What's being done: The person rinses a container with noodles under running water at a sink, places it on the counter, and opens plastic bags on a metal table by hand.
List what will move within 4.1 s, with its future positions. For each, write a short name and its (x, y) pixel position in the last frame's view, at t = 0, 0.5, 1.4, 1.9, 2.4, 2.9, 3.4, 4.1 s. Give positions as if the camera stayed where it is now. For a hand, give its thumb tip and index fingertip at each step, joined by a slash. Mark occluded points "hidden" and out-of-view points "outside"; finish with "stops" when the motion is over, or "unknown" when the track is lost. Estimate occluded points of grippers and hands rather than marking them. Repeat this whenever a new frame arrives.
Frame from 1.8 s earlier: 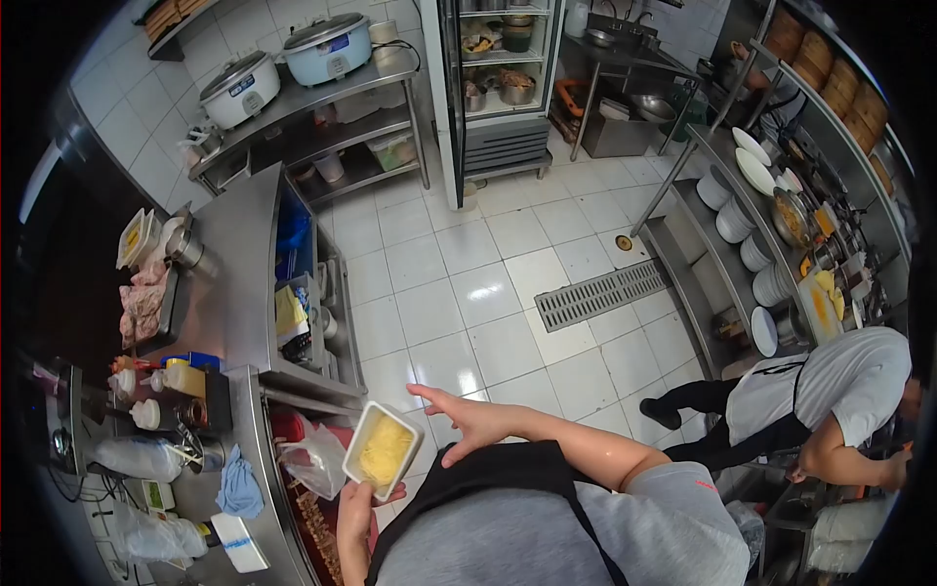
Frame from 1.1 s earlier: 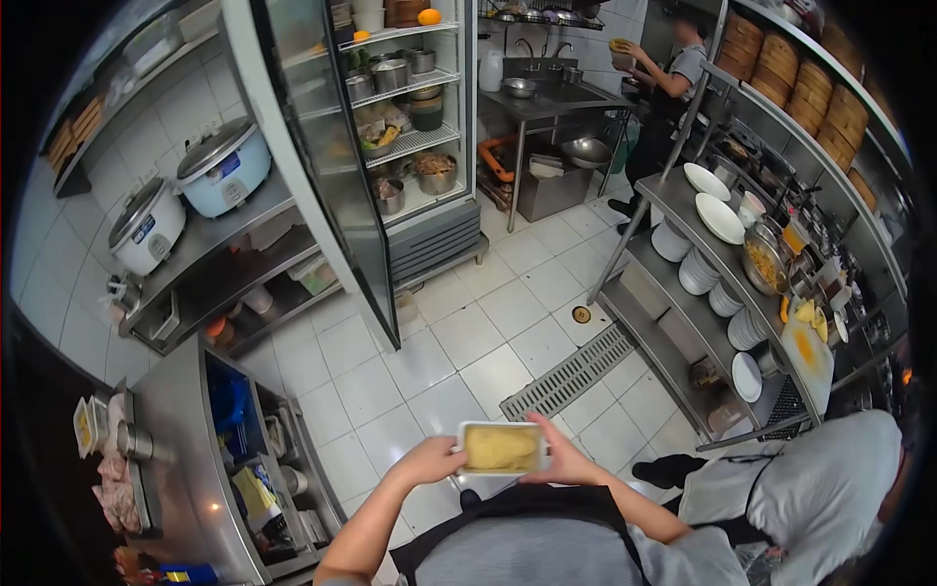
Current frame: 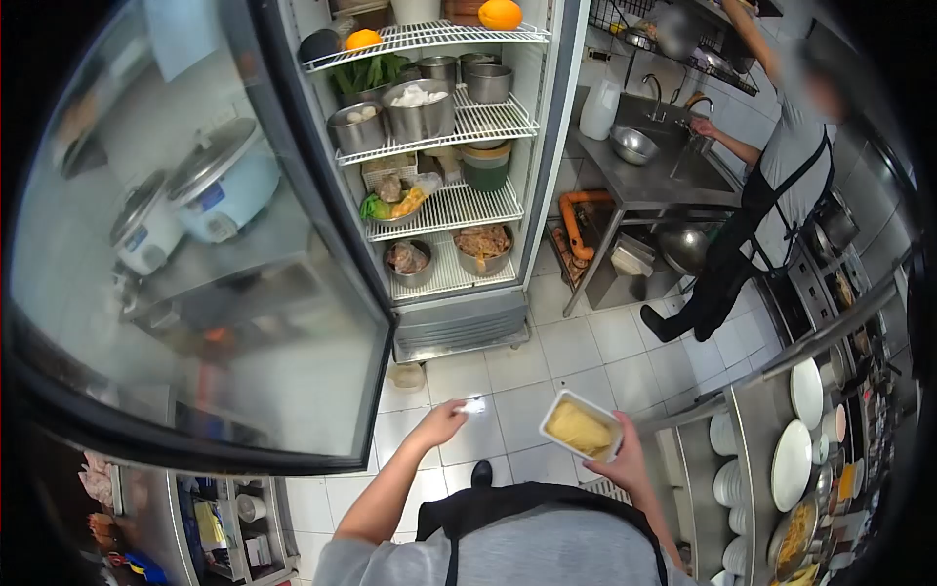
white container of yellow noodles: (581, 426) (710, 295) (688, 156) (687, 113) (670, 106) (680, 114) (700, 128) (706, 138)
left hand: (465, 416)/(463, 404) (498, 374)/(493, 370) (553, 285)/(551, 290) (585, 335)/(579, 341) (625, 364)/(619, 370) (631, 357)/(625, 362) (608, 326)/(603, 335) (641, 211)/(632, 220)
right hand: (588, 464)/(616, 415) (712, 321)/(733, 295) (692, 164)/(704, 159) (689, 121)/(697, 117) (673, 109)/(677, 108) (681, 115)/(691, 117) (700, 132)/(714, 133) (708, 143)/(719, 142)

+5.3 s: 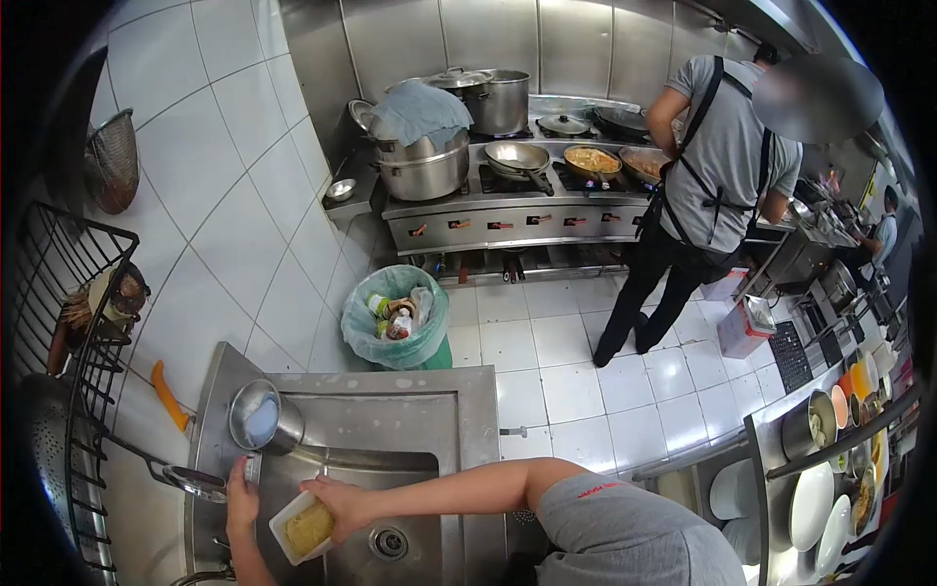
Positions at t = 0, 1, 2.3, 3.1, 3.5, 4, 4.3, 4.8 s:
white container of yellow noodles: (306, 527) (298, 509) (297, 577) outside hidden hidden hidden hidden
left hand: (244, 484)/(236, 455) outside outside unknown
right hand: (341, 542)/(303, 490) (330, 521)/(303, 465) (262, 470)/(270, 468) (233, 465)/(230, 458) outside unknown

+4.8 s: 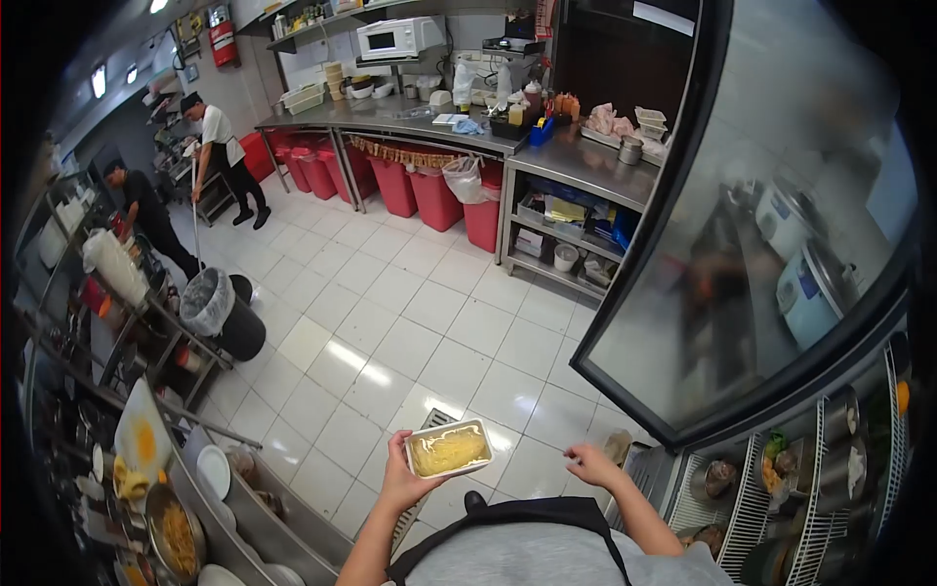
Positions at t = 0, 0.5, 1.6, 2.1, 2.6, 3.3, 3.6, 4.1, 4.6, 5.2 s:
white container of yellow noodles: (448, 450) (426, 290) (407, 114) (431, 100) (445, 92) (453, 90) stops
clear plastic bag: hidden hidden hidden hidden hidden hidden hidden (435, 69) (419, 48) (426, 43)
left hand: (450, 478)/(411, 434) (430, 309)/(394, 281) (408, 118)/(392, 110) (432, 103)/(419, 96) (448, 95)/(436, 90) (453, 89)/(442, 89) (458, 121)/(461, 118) (443, 111)/(441, 110) (433, 85)/(435, 87) (432, 90)/(427, 84)
right hand: (569, 468)/(568, 457) (533, 310)/(531, 304) (470, 159)/(470, 157) (458, 127)/(462, 121) (459, 127)/(463, 122) (460, 127)/(464, 122) (461, 127)/(464, 121) (453, 114)/(460, 109) (447, 82)/(447, 85) (459, 73)/(458, 74)

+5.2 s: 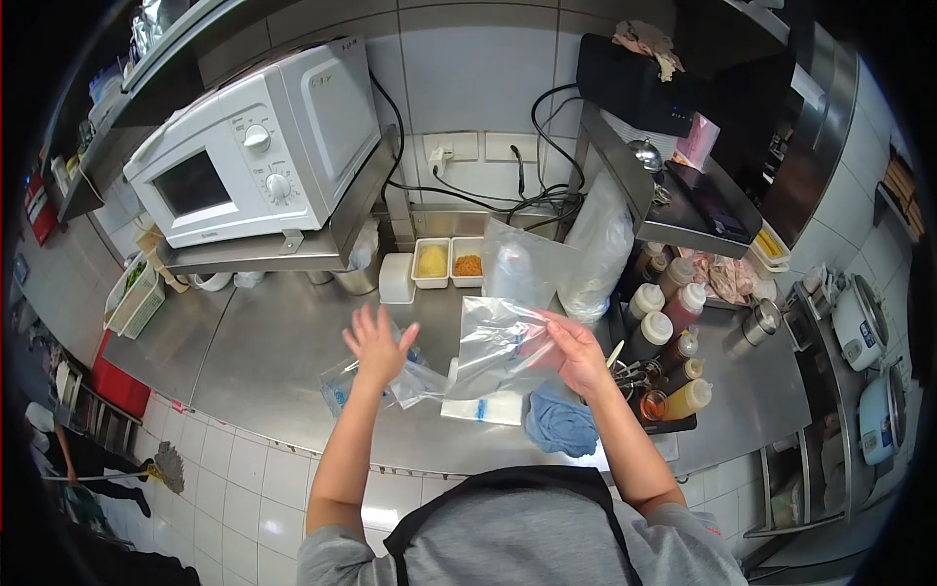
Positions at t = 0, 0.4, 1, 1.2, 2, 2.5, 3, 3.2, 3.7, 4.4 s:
clear plastic bag: (501, 347) (539, 356) (549, 324) (561, 311) (519, 288) (515, 286) (515, 286) (515, 286) (515, 286) hidden
clear plastic bag: (410, 378) (410, 378) (410, 378) (410, 378) (410, 378) (410, 378) (418, 349) (437, 365) (473, 393) (513, 360)
left hand: (414, 332)/(385, 308) (491, 309)/(495, 309) (471, 295)/(490, 302) (485, 298)/(498, 303) (477, 320)/(480, 321) (461, 344)/(449, 338) (412, 341)/(400, 315) (425, 372)/(400, 315) (433, 347)/(435, 341) (456, 290)/(467, 296)
right hand: (553, 323)/(533, 312) (551, 321)/(544, 312) (551, 300)/(544, 304) (569, 275)/(561, 279) (522, 315)/(526, 316) (530, 325)/(530, 335) (467, 370)/(473, 345) (465, 337)/(469, 309) (481, 336)/(484, 340) (544, 297)/(545, 300)

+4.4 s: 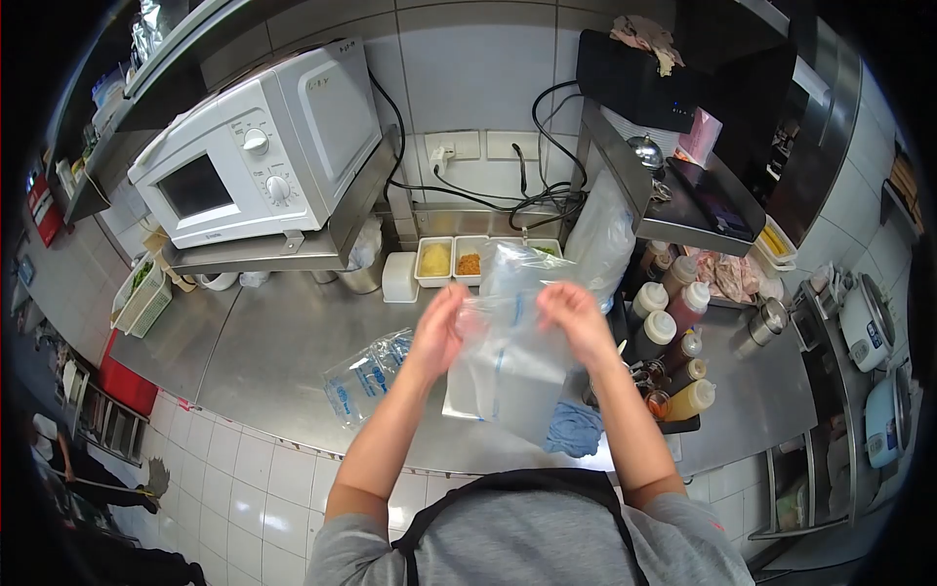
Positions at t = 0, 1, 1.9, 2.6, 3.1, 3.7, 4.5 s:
clear plastic bag: (508, 359) (509, 280) stops
clear plastic bag: hidden hidden (496, 358) (564, 320) (467, 377) (493, 383) (504, 392)
left hand: (453, 289)/(464, 295) (451, 344)/(443, 339) (477, 342)/(474, 319) (401, 348)/(391, 350) (419, 313)/(485, 316) (448, 325)/(451, 310) (484, 384)/(488, 329)
right hand: (541, 296)/(543, 299) (520, 360)/(524, 357) (523, 335)/(526, 323) (624, 282)/(622, 285) (497, 449)/(491, 436) (530, 322)/(531, 324) (533, 346)/(530, 318)

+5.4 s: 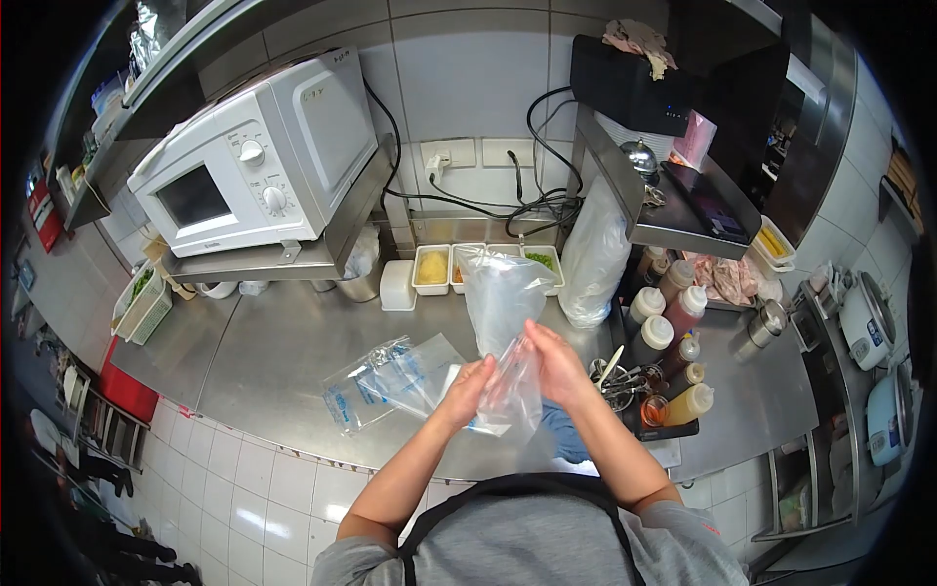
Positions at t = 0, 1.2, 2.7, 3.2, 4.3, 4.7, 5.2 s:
clear plastic bag: (511, 393) (507, 298) (507, 298) (507, 298) hidden hidden hidden
clear plastic bag: (425, 375) (404, 364) (463, 394) (488, 396) (495, 310) stops
clear plastic bag: hidden hidden hidden hidden hidden (476, 387) (455, 421)
left hand: (481, 355)/(500, 376) (441, 341)/(428, 333) (446, 367)/(444, 361) (462, 369)/(478, 388) (459, 342)/(460, 349) (444, 375)/(455, 399) (459, 388)/(464, 377)
right hand: (526, 326)/(520, 343) (532, 345)/(529, 350) (488, 358)/(485, 350) (502, 343)/(499, 359) (530, 343)/(530, 350) (495, 401)/(497, 391) (492, 483)/(485, 475)

